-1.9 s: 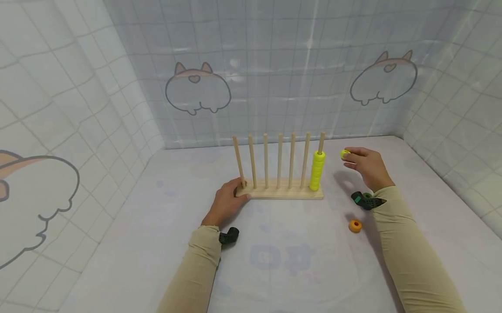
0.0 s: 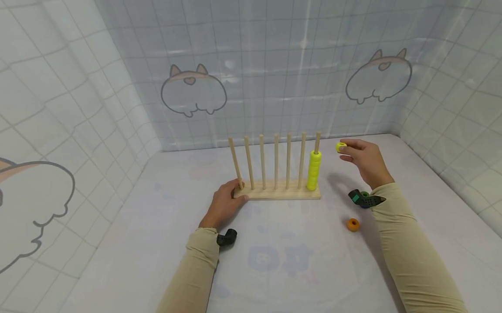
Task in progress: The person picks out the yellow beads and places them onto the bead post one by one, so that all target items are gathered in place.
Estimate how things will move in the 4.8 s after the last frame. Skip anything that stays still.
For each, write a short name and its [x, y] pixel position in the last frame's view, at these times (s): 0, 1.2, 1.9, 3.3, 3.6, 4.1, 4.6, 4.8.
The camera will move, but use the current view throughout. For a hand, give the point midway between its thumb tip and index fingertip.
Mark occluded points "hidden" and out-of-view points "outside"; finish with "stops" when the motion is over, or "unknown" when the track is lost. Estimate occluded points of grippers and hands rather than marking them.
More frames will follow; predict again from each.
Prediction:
yellow bead: [340, 148] [336, 143] [332, 142] [321, 127] [319, 129] [319, 130] [319, 133] [317, 149]
right hand: [335, 144] [330, 140] [325, 139] [314, 124] [313, 126] stops

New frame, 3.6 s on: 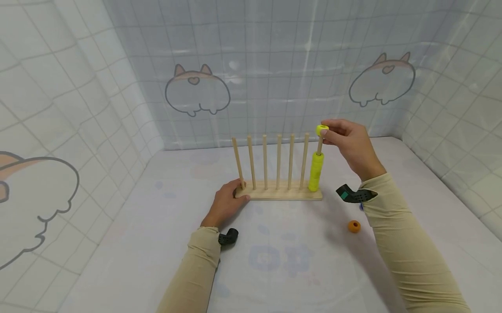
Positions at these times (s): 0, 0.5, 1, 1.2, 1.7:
yellow bead: [322, 130] [322, 132] [321, 134] [319, 151] [319, 151]
right hand: [315, 127] [315, 129] [315, 130] [316, 131] [320, 137]

